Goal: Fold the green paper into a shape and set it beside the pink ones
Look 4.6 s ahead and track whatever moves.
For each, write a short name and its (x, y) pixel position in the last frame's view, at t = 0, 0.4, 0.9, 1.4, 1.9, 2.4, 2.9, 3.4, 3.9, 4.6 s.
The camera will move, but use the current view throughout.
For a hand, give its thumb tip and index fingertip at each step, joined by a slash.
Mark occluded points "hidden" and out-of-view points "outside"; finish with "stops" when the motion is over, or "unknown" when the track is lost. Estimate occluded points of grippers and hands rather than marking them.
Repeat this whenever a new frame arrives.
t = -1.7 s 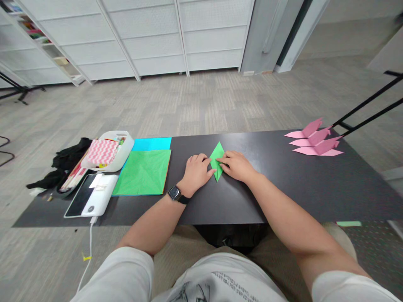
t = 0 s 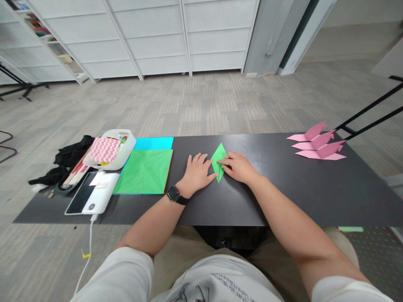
left hand: (217, 174)/(213, 162) (215, 171)/(211, 161) (212, 165)/(212, 159) (211, 164)/(213, 160) (211, 164)/(214, 161) (211, 168)/(215, 169) (216, 169)/(214, 168) (214, 170)/(214, 171) (214, 170)/(214, 169) (214, 169)/(214, 163)
right hand: (223, 167)/(217, 164) (223, 166)/(217, 164) (223, 168)/(217, 165) (222, 167)/(219, 157) (224, 165)/(222, 162) (228, 166)/(221, 167) (221, 168)/(219, 167) (224, 167)/(222, 168) stops

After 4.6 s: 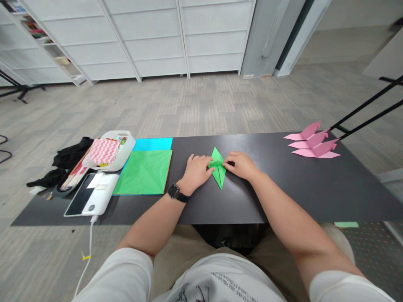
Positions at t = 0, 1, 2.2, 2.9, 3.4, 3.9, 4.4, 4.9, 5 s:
right hand: (224, 164)/(224, 166) (221, 163)/(218, 163) (227, 162)/(223, 159) (229, 162)/(224, 158) (228, 162)/(221, 163) (227, 174)/(222, 166) (228, 165)/(226, 168) (225, 166)/(222, 163) (225, 166)/(221, 164)

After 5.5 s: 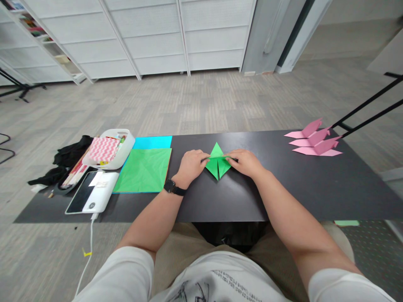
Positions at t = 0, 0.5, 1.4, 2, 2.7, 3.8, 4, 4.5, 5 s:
left hand: (208, 160)/(210, 159) (216, 165)/(214, 165) (213, 161)/(215, 157) (212, 165)/(212, 165) (211, 169)/(219, 161) (218, 176)/(219, 171) (219, 179)/(219, 174) (222, 179)/(222, 174) (223, 183)/(222, 180)
right hand: (227, 159)/(221, 159) (226, 162)/(222, 163) (229, 156)/(225, 156) (238, 149)/(224, 155) (229, 157)/(223, 154) (233, 156)/(234, 150) (232, 156)/(231, 152) (235, 160)/(229, 162) (233, 161)/(224, 164)

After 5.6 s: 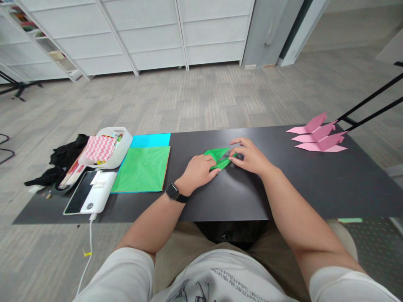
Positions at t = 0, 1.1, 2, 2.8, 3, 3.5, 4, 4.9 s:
left hand: (219, 170)/(214, 169) (219, 165)/(215, 159) (219, 166)/(216, 159) (219, 166)/(216, 159) (219, 165)/(216, 158) (214, 163)/(216, 156) (203, 161)/(202, 150) (199, 149)/(201, 148)
right hand: (231, 158)/(231, 158) (229, 157)/(229, 157) (226, 160)/(230, 147) (238, 150)/(240, 151) (228, 163)/(227, 165) (223, 167)/(218, 168) (222, 168)/(216, 167) (225, 165)/(225, 167)

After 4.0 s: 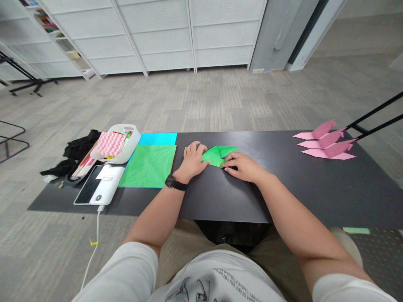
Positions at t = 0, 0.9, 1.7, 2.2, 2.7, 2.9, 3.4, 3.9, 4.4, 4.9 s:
folded green origami paper: (218, 156) (220, 159) (224, 157) (222, 163) (223, 167) (223, 167) (222, 168) (222, 168) (222, 163) (223, 160)
left hand: (207, 162)/(207, 151) (204, 150)/(206, 148) (211, 158)/(213, 159) (212, 160)/(213, 161) (217, 167)/(217, 164) (216, 167)/(218, 163) (216, 166)/(216, 162) (214, 166)/(216, 156) (215, 158)/(216, 157) (218, 164)/(217, 162)
right hand: (226, 170)/(220, 168) (229, 167)/(228, 169) (233, 157)/(227, 158) (229, 160)/(223, 162) (229, 162)/(222, 164) (222, 168)/(219, 162) (222, 171)/(218, 166) (222, 172)/(218, 166) (223, 165)/(220, 160) (223, 160)/(222, 158)

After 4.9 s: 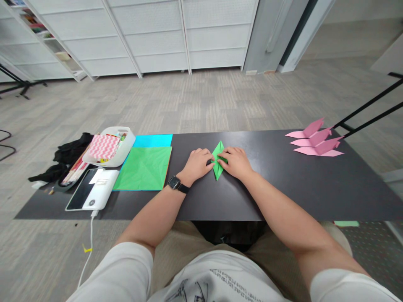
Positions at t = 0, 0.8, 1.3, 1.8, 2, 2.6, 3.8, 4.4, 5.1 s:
left hand: (214, 164)/(213, 162) (217, 178)/(216, 164) (218, 174)/(216, 164) (217, 177)/(217, 162) (208, 173)/(217, 163) (216, 168)/(215, 164) (216, 168)/(217, 166) (214, 166)/(218, 168) (212, 165)/(220, 168)
right hand: (219, 160)/(217, 158) (220, 161)/(217, 158) (220, 164)/(217, 157) (232, 159)/(221, 156) (231, 162)/(222, 159) (222, 163)/(221, 165) (224, 164)/(224, 166) (224, 163)/(223, 164) (225, 162)/(222, 157)

